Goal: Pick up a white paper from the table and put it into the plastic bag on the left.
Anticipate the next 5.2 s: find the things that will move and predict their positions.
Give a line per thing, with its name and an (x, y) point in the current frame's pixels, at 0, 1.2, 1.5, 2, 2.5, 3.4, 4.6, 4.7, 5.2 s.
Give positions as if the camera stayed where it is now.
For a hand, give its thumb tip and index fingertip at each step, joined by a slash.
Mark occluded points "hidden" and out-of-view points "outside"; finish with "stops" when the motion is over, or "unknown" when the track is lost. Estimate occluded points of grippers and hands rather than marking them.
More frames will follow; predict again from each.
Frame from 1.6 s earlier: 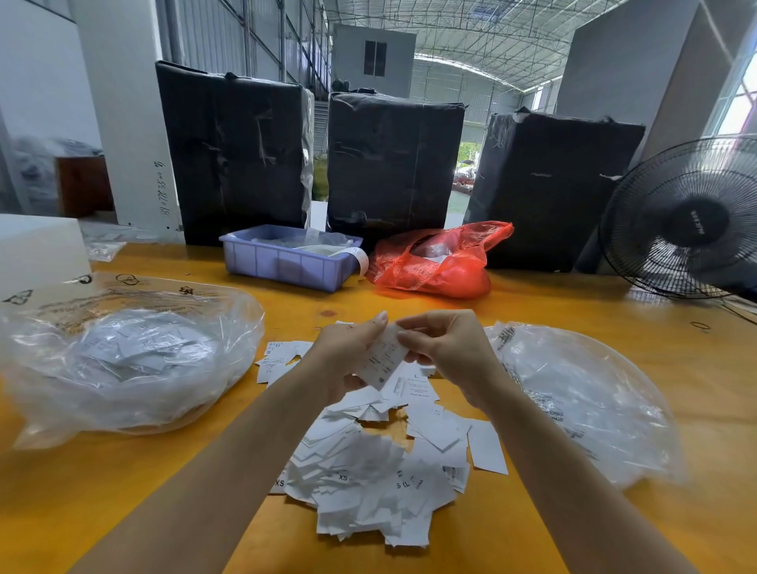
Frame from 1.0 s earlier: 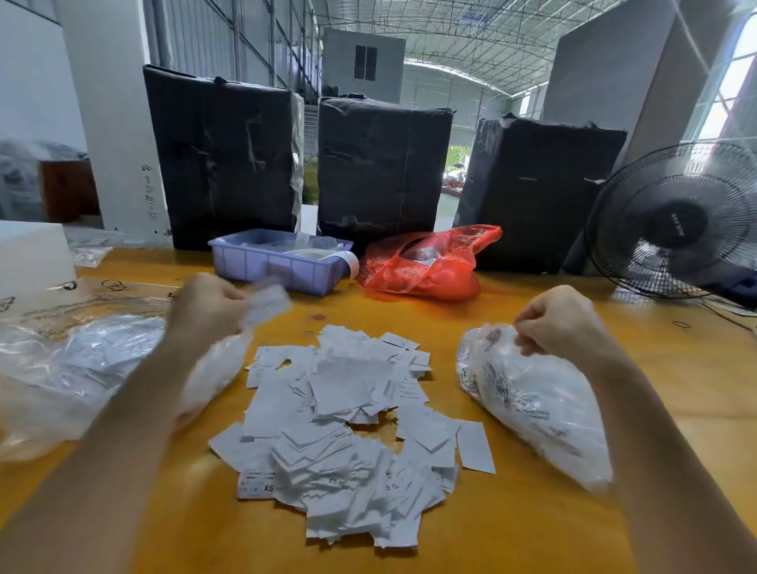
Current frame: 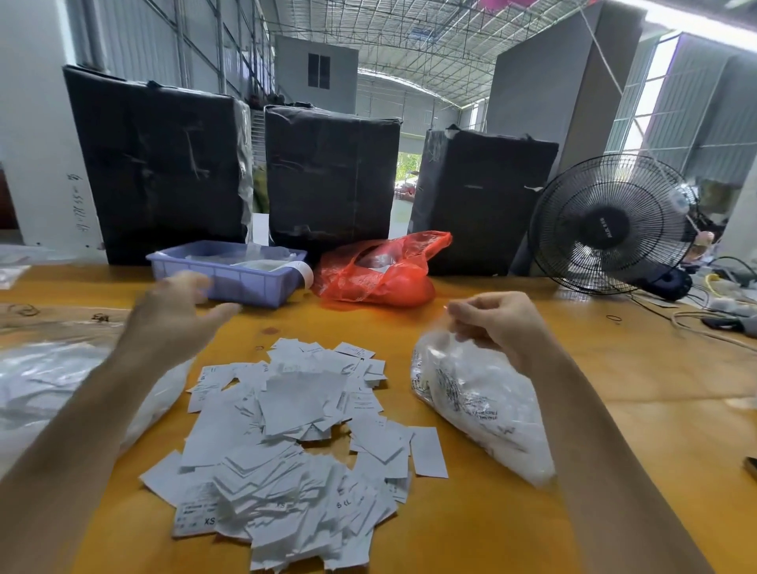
white paper tag: hidden hidden (297, 416) (289, 416) (334, 384) (360, 359) (354, 324) (351, 325) (348, 329)
left hand: (237, 304)/(207, 284) (285, 316)/(291, 341) (288, 321)/(287, 337) (292, 323)/(291, 338) (295, 329)/(293, 338) (329, 345)/(328, 355) (325, 334)/(325, 345) (324, 334)/(324, 345) (320, 327)/(321, 340)
right hand: (442, 305)/(445, 316) (278, 433)/(276, 396) (316, 394)/(299, 387) (303, 402)/(313, 417) (339, 366)/(332, 366) (349, 329)/(348, 331) (348, 324)/(351, 320) (346, 329)/(350, 324) (341, 330)/(343, 330)

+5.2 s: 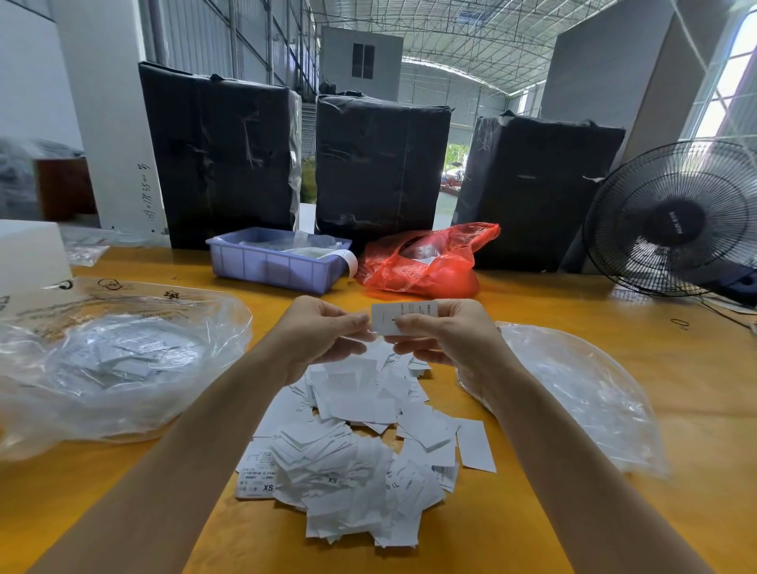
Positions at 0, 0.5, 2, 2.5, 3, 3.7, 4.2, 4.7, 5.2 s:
white paper tag: (400, 316) (395, 336) (358, 324) hidden hidden hidden hidden hidden hidden
white paper tag: hidden hidden hidden hidden hidden hidden (361, 372) (392, 375) (387, 373)
left hand: (372, 313)/(373, 326) (376, 310)/(376, 330) (352, 344)/(351, 337) (107, 316)/(92, 316) (233, 300)/(194, 279) (368, 349)/(359, 344) (352, 321)/(349, 329) (358, 313)/(357, 318) (358, 312)/(356, 314)
right hand: (393, 316)/(395, 316) (384, 342)/(392, 343) (452, 311)/(447, 308) (517, 401)/(532, 383) (542, 331)/(547, 339) (387, 360)/(390, 358) (357, 379)/(374, 402) (388, 349)/(384, 354) (384, 351)/(382, 356)

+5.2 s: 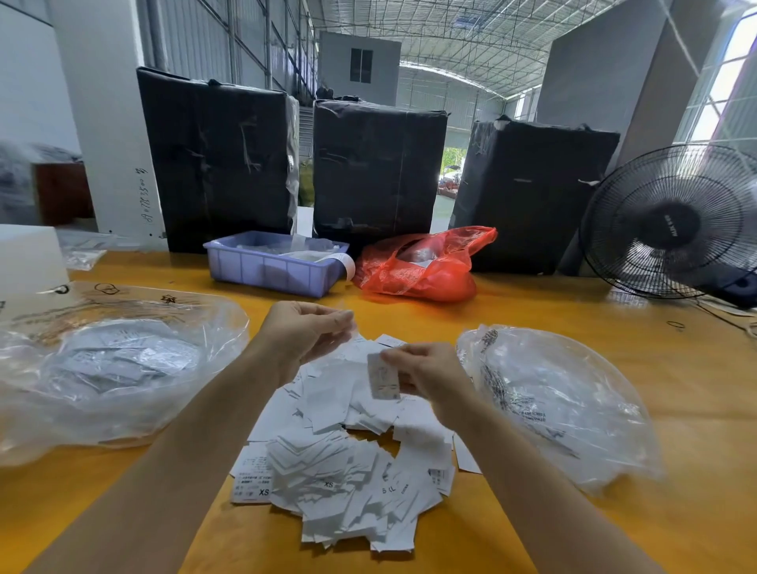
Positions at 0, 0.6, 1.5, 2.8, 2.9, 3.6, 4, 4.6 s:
white paper tag: (383, 376) (403, 342) (398, 366) (405, 312) (405, 312) (392, 325) (403, 314) (396, 320)
left hand: (354, 315)/(352, 317) (370, 326)/(368, 330) (374, 392)/(370, 347) (391, 342)/(389, 340) (389, 343)/(389, 340) (381, 336)/(380, 335) stops
right hand: (380, 354)/(378, 360) (402, 329)/(394, 319) (379, 347)/(378, 351) (403, 306)/(415, 306) (405, 302)/(416, 304) (392, 323)/(407, 319) (402, 312)/(418, 311) (396, 317)/(411, 315)

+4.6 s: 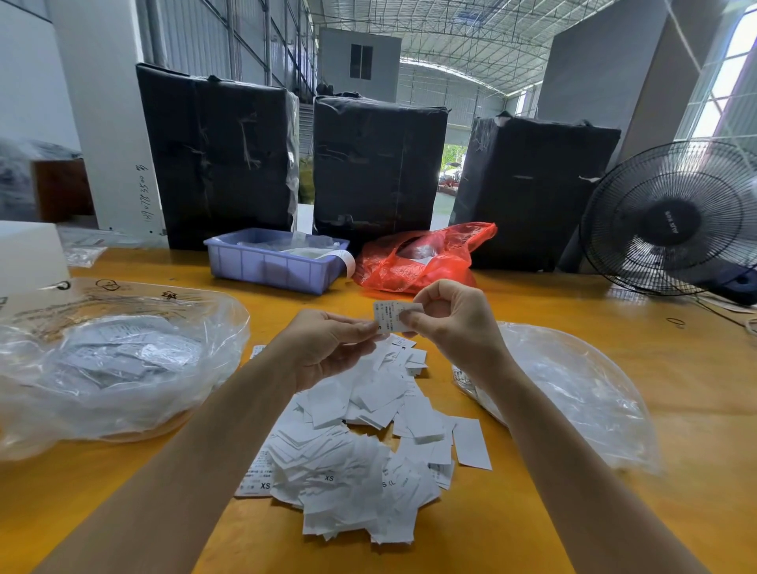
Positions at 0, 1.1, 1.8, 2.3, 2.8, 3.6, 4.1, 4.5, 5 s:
white paper tag: (396, 316) (403, 312) (400, 312) (393, 335) (382, 334) (363, 353) (373, 348) (239, 303) hidden
left hand: (382, 329)/(382, 331) (385, 328)/(385, 335) (383, 330)/(384, 335) (382, 329)/(381, 337) (383, 314)/(379, 330) (380, 310)/(378, 330) (381, 329)/(375, 347) (234, 299)/(229, 298) (184, 315)/(151, 290)
right hand: (396, 313)/(411, 310) (403, 307)/(413, 307) (401, 309)/(410, 306) (393, 339)/(403, 331) (375, 330)/(368, 332) (375, 337)/(370, 324) (389, 328)/(390, 327) (428, 303)/(429, 297) (556, 378)/(555, 377)

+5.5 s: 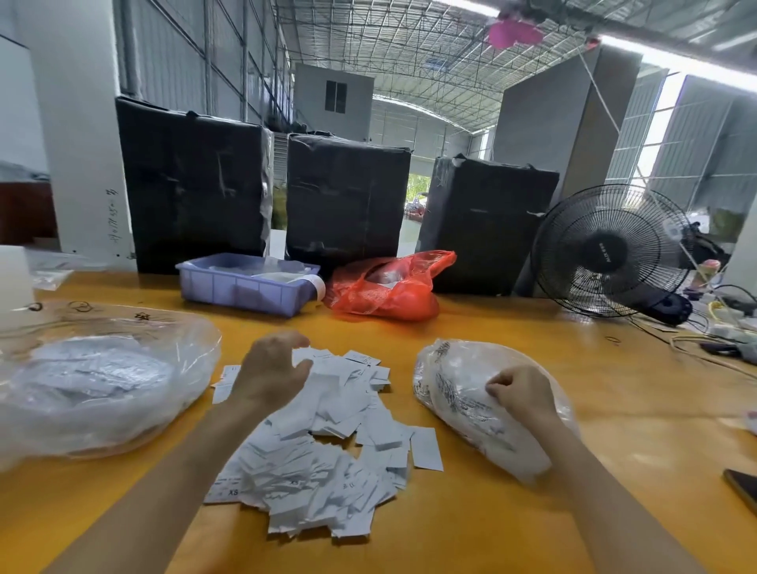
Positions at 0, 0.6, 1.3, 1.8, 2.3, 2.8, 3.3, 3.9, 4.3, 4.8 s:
white paper tag: hidden hidden hidden hidden hidden hidden hidden (383, 431) (386, 385) (375, 398)
left hand: (309, 357)/(307, 336) (322, 383)/(325, 367) (379, 361)/(379, 380) (375, 380)/(370, 383) (361, 385)/(358, 380) (349, 364)/(344, 373) (342, 369)/(346, 373) (346, 368)/(353, 378) (331, 359)/(337, 367) (344, 368)/(347, 371)
right hand: (489, 388)/(487, 393) (498, 379)/(499, 399) (362, 375)/(363, 386) (364, 392)/(366, 393) (380, 384)/(374, 384) (365, 444)/(384, 429) (386, 415)/(396, 440) (397, 415)/(386, 405) (389, 386)/(401, 367) (368, 410)/(388, 377)

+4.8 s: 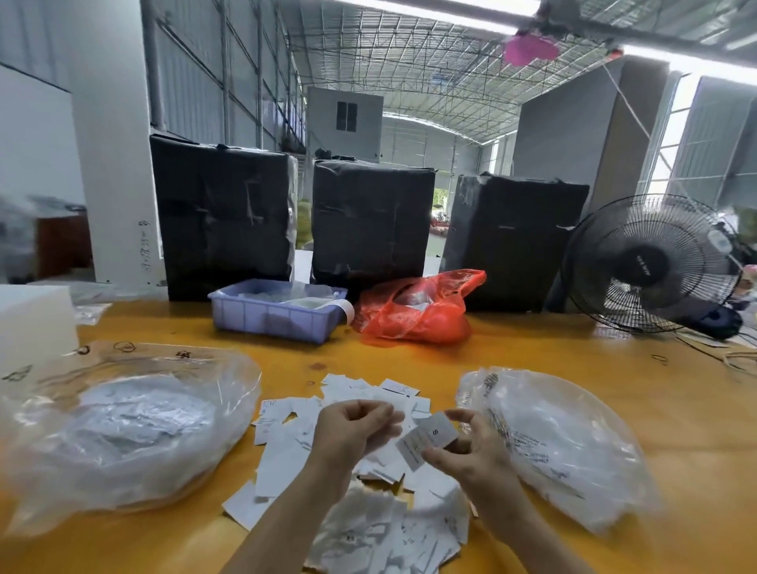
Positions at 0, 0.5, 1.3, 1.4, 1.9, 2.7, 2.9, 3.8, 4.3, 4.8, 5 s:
white paper tag: (426, 439) (449, 415) (423, 381) (424, 379) (421, 388) (422, 386) (420, 390) (419, 393) (426, 380) stops
left hand: (391, 406)/(394, 409) (401, 399)/(402, 405) (403, 390)/(406, 395) (402, 391)/(406, 395) (400, 386)/(408, 395) (405, 395)/(409, 402) (405, 396)/(410, 402) stops
right hand: (419, 453)/(438, 415) (428, 405)/(438, 396) (412, 376)/(410, 374) (413, 373)/(411, 369) (409, 384)/(405, 378) (409, 383)/(405, 372) (405, 386)/(403, 377) (402, 390)/(400, 380) (412, 373)/(409, 363) stops

